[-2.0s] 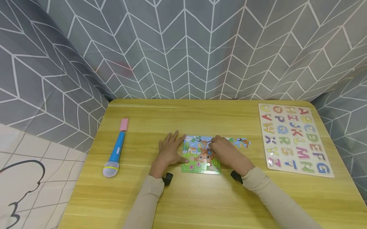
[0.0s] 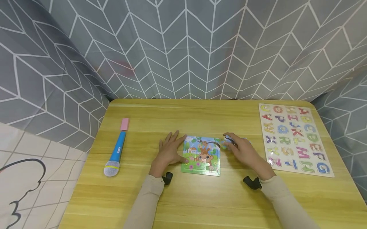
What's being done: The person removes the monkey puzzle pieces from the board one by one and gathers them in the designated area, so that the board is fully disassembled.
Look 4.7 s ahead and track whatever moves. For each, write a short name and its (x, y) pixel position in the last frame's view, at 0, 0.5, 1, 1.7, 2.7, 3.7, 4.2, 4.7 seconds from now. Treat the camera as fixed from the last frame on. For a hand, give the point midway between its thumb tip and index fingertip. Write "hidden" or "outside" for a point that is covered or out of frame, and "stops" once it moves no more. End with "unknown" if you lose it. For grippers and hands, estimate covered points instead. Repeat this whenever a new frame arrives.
puzzle piece with sky and branch: (228, 141) (233, 150) (233, 156) (233, 158) (234, 158) (260, 146) (257, 144) (257, 143)
right hand: (222, 140) (230, 146) (229, 151) (231, 155) (233, 155) (261, 142) (256, 140) (258, 138)

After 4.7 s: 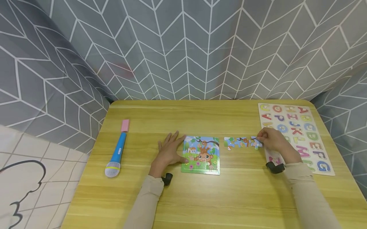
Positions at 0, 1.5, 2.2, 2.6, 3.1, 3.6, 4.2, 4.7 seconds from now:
right hand: (257, 138) (213, 152) (201, 160) stops

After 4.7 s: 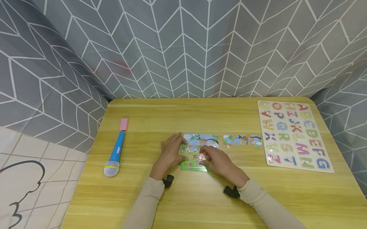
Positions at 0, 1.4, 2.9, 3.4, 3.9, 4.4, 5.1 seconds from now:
puzzle piece with house: (189, 149) (189, 151) (207, 149) (222, 152) (228, 153) stops
right hand: (198, 159) (188, 153) (207, 148) (224, 146) (232, 148) (234, 150) (234, 150)

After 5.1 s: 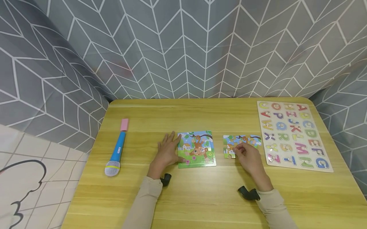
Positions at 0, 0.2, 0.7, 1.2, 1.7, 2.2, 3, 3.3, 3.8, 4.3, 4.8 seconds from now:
right hand: (234, 150) (234, 150) (233, 151) (233, 151) (233, 152) (230, 151) (214, 155) (209, 157) stops

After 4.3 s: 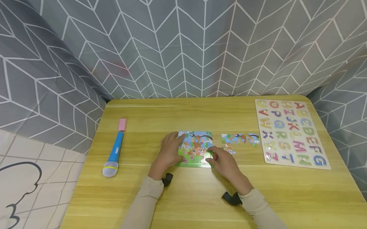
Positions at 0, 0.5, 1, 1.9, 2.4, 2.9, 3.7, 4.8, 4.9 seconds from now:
left hand: (184, 148) (192, 148) (193, 149) (193, 149) (193, 149) (193, 148) (190, 146) unknown
right hand: (205, 156) (205, 156) (205, 157) (204, 157) (204, 155) (203, 155) (203, 155) (195, 146) (194, 146)

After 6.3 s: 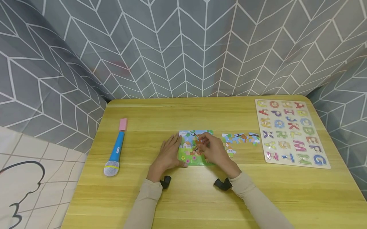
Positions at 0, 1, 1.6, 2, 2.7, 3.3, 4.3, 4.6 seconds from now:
puzzle piece with monkey face: (200, 147) (240, 150) (244, 152) (241, 150) (241, 151) (240, 151) (240, 151) hidden
right hand: (197, 143) (240, 143) (245, 147) (244, 147) (243, 148) (242, 149) (239, 147) (228, 146)

